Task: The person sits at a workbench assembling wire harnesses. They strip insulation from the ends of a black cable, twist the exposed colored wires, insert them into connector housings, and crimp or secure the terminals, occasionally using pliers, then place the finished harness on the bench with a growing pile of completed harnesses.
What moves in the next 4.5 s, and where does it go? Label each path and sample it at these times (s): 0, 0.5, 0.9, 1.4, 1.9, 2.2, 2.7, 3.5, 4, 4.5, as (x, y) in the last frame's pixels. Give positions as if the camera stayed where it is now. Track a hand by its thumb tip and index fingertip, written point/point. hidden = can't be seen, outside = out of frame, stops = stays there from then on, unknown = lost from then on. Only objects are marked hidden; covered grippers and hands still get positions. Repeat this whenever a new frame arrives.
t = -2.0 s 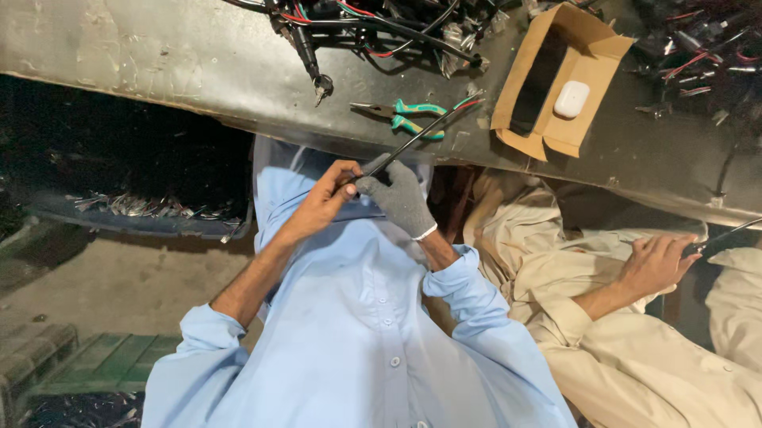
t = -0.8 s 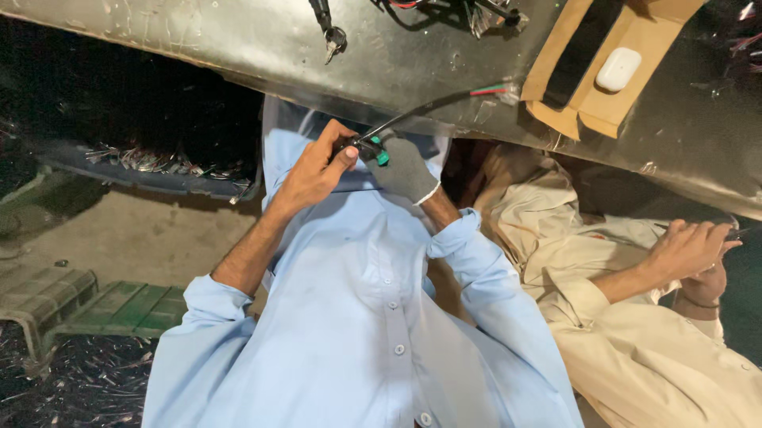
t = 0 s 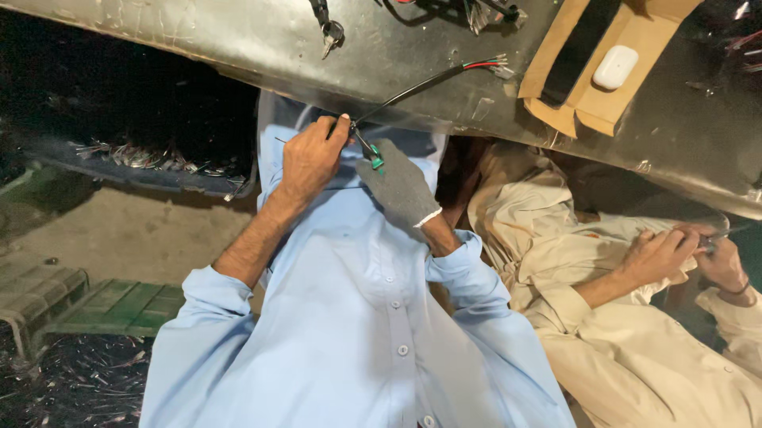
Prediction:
green-handled pliers: (371, 155) (378, 154) (373, 149) (406, 72) (399, 58) (405, 59) (414, 66) stops
black wire harness: (405, 95) (428, 109) (403, 93) (114, 111) hidden hidden hidden hidden hidden hidden
black wire harness: hidden hidden hidden hidden hidden outside (405, 37) (347, 117) (407, 91) (429, 98)
left hand: (356, 137)/(350, 112) (356, 139)/(358, 134) (363, 137)/(349, 111) (242, 108)/(177, 89) outside outside (375, 171)/(368, 129) (350, 114)/(334, 103) (376, 148)/(375, 129) (362, 137)/(371, 122)
right hand: (361, 165)/(374, 156) (356, 158)/(367, 138) (356, 155)/(369, 148) (381, 86)/(403, 60) (373, 60)/(405, 33) (378, 59)/(405, 30) (410, 75)/(377, 91) (374, 141)/(369, 124) (380, 120)/(375, 117) (366, 137)/(372, 125)

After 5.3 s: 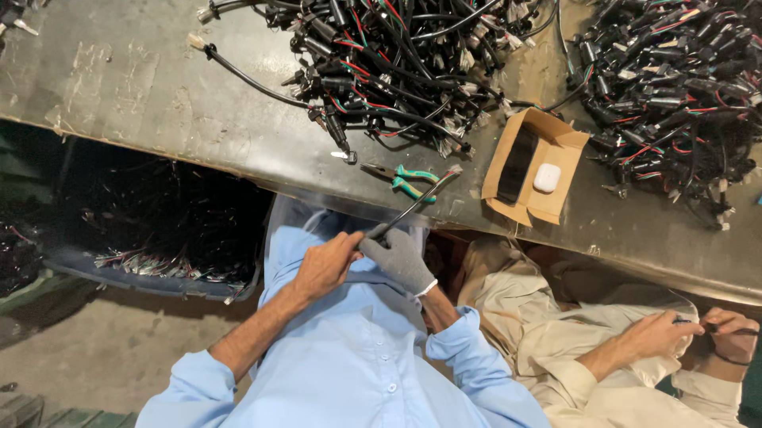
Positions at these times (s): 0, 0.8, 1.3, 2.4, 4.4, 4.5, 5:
green-handled pliers: (399, 180) (394, 225) (366, 246) (363, 248) (394, 181) (404, 182) (404, 182)
black wire harness: (406, 213) (401, 208) (394, 205) (390, 197) hidden hidden hidden
black wire harness: hidden hidden hidden hidden (392, 84) (413, 122) (404, 175)
left hand: (364, 253)/(367, 231) (358, 252)/(349, 232) (354, 241)/(345, 225) (355, 235)/(347, 211) (390, 94)/(372, 94) (396, 140)/(380, 137) (366, 244)/(363, 218)
right hand: (360, 240)/(363, 237) (370, 216)/(365, 219) (350, 243)/(355, 230) (353, 256)/(363, 244) (382, 183)/(398, 166) (394, 181)/(393, 167) (393, 202)/(379, 200)

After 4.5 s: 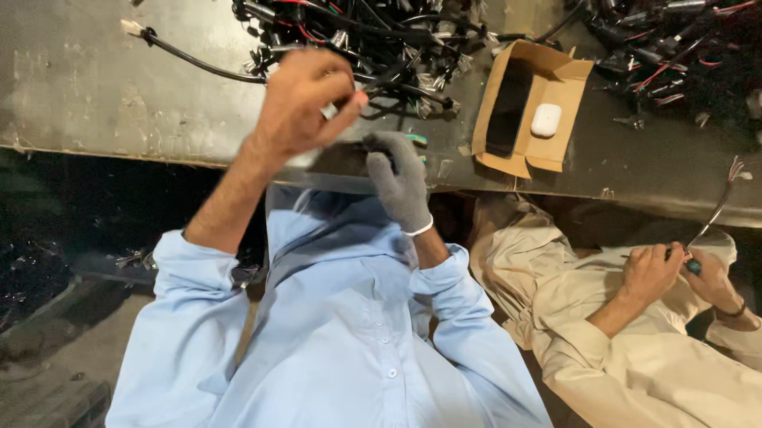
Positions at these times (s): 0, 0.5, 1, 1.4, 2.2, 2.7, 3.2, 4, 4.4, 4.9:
green-handled pliers: (402, 140) (402, 140) (402, 140) (402, 140) (402, 140) (402, 140) (383, 149) (367, 216) (365, 221) (358, 216)
black wire harness: (381, 81) (387, 140) (332, 209) (318, 200) (404, 173) (402, 168) (377, 153) (390, 179) (385, 166) (385, 167)
left hand: (366, 104)/(348, 103) (359, 218)/(352, 192) (300, 186)/(282, 184) (252, 173)/(245, 176) (359, 219)/(361, 209) (367, 218)/(367, 205) (346, 198)/(341, 175) (346, 215)/(347, 208) (350, 211)/(335, 193) (349, 208)/(336, 185)
right hand: (375, 148)/(374, 133) (375, 172)/(362, 171) (357, 222)/(356, 209) (359, 217)/(358, 206) (356, 220)/(360, 205) (361, 215)/(366, 203) (381, 172)/(391, 161) (356, 220)/(355, 207) (355, 232)/(367, 223) (351, 227)/(363, 216)

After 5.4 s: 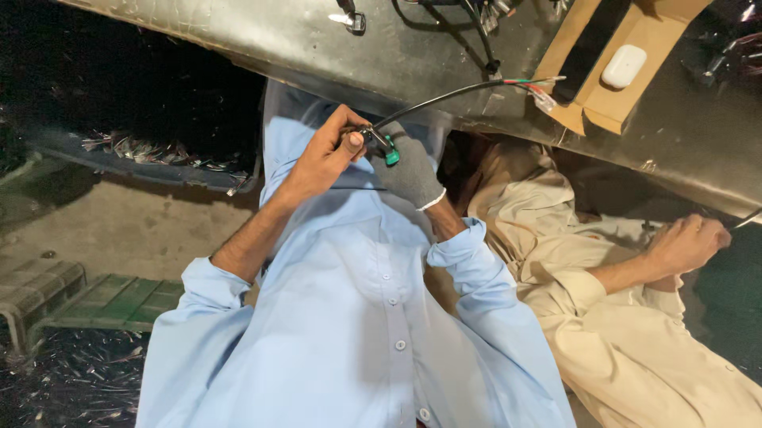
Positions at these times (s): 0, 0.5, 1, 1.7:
green-handled pliers: (387, 149) (370, 141) (415, 61) hidden
black wire harness: (435, 101) (385, 69) hidden hidden
left hand: (363, 134)/(365, 132) (344, 124)/(323, 101) (311, 24)/outside (424, 78)/(404, 64)
right hand: (368, 150)/(375, 133) (359, 150)/(373, 132) (388, 70)/(420, 44) (491, 34)/(451, 26)

